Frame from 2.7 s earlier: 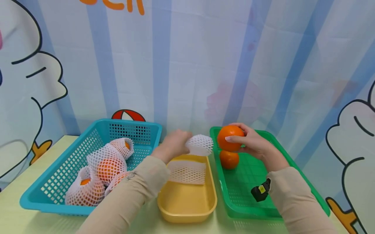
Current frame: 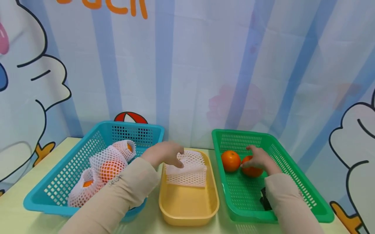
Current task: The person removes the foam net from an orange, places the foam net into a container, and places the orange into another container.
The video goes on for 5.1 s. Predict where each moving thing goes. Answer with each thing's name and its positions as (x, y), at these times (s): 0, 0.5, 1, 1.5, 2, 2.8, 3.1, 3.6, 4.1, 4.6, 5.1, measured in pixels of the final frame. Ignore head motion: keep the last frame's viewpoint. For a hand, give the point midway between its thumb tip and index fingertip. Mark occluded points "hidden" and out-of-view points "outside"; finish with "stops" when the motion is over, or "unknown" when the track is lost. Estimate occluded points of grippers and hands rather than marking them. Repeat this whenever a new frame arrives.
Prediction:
white foam net: (108, 165) (108, 165) (108, 165) (108, 165) (108, 165) (108, 165) (108, 165) (117, 169) (117, 169) (119, 169) (122, 167)
left hand: (182, 157) (176, 152) (161, 153) (146, 158) (131, 161) (123, 159) (124, 163) (122, 169) (123, 170) (125, 169) (127, 169)
right hand: (239, 154) (249, 145) (264, 148) (284, 158) (293, 169) (292, 177) (294, 179) stops

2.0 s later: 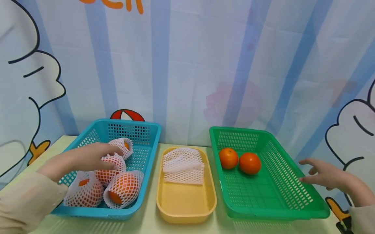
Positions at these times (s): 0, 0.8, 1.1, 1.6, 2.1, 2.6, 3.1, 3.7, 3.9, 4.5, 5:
orange: (108, 170) (108, 170) (108, 170) (110, 170) (110, 170) (112, 169) (114, 168) (115, 166) (114, 163) (108, 157) (109, 154)
white foam net: (110, 168) (110, 168) (110, 168) (111, 168) (112, 168) (114, 168) (116, 166) (118, 165) (118, 162) (111, 158) (112, 155)
left hand: (128, 159) (120, 158) (120, 161) (119, 167) (120, 168) (121, 168) (124, 167) (124, 166) (124, 161) (119, 154) (120, 152)
right hand: (289, 166) (288, 174) (291, 175) stops

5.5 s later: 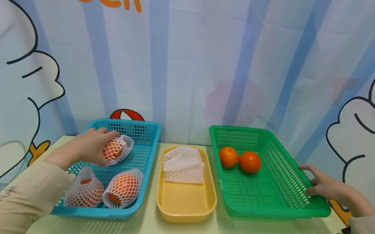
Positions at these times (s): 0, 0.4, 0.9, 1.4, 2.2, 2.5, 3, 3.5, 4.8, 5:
orange: (111, 149) (114, 149) (120, 146) (127, 144) (141, 143) (148, 143) (155, 143) (162, 142) (177, 141) (180, 141)
white foam net: (114, 150) (117, 150) (123, 147) (130, 145) (143, 144) (150, 144) (157, 143) (164, 142) (177, 142) (180, 142)
left hand: (121, 147) (125, 147) (132, 144) (138, 143) (150, 141) (157, 140) (162, 141) (167, 140) (180, 139) (183, 140)
right hand: (293, 174) (293, 174) (293, 174) (293, 171) (288, 158) (283, 154) (269, 148) (250, 142) (212, 139) (206, 140)

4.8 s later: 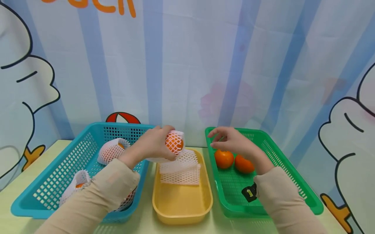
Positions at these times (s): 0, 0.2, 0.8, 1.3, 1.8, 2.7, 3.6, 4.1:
orange: (172, 143) (175, 142) (184, 145) (191, 142) (195, 141) (208, 149) (227, 156) (230, 168)
white foam net: (172, 144) (175, 143) (184, 145) (188, 141) (191, 141) (194, 150) (180, 199) (180, 199)
left hand: (175, 141) (178, 141) (187, 143) (192, 139) (194, 139) (188, 151) (183, 168) (176, 165)
right hand: (207, 140) (201, 141) (192, 140) (190, 138) (191, 136) (203, 143) (222, 150) (221, 162)

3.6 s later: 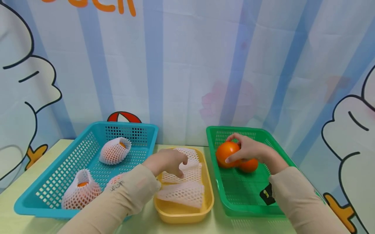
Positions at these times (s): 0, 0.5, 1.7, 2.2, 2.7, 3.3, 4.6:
orange: (229, 155) (232, 167) (231, 173) stops
left hand: (184, 167) (177, 164) (143, 159) (133, 166) (131, 169) (129, 176) (133, 179)
right hand: (223, 149) (222, 161) (224, 161) (244, 152) (270, 158) (285, 165) (288, 172)

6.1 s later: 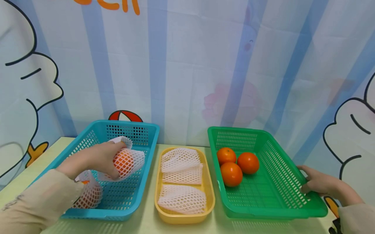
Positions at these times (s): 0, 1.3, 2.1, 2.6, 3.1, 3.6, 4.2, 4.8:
orange in white foam net: (124, 162) (134, 155) (144, 153) (149, 153) (153, 152) (157, 152) (164, 152) (172, 153)
left hand: (129, 159) (140, 151) (149, 149) (154, 149) (157, 150) (160, 149) (165, 149) (172, 149)
right hand: (290, 173) (290, 173) (289, 173) (287, 172) (287, 167) (283, 161) (275, 155) (267, 151)

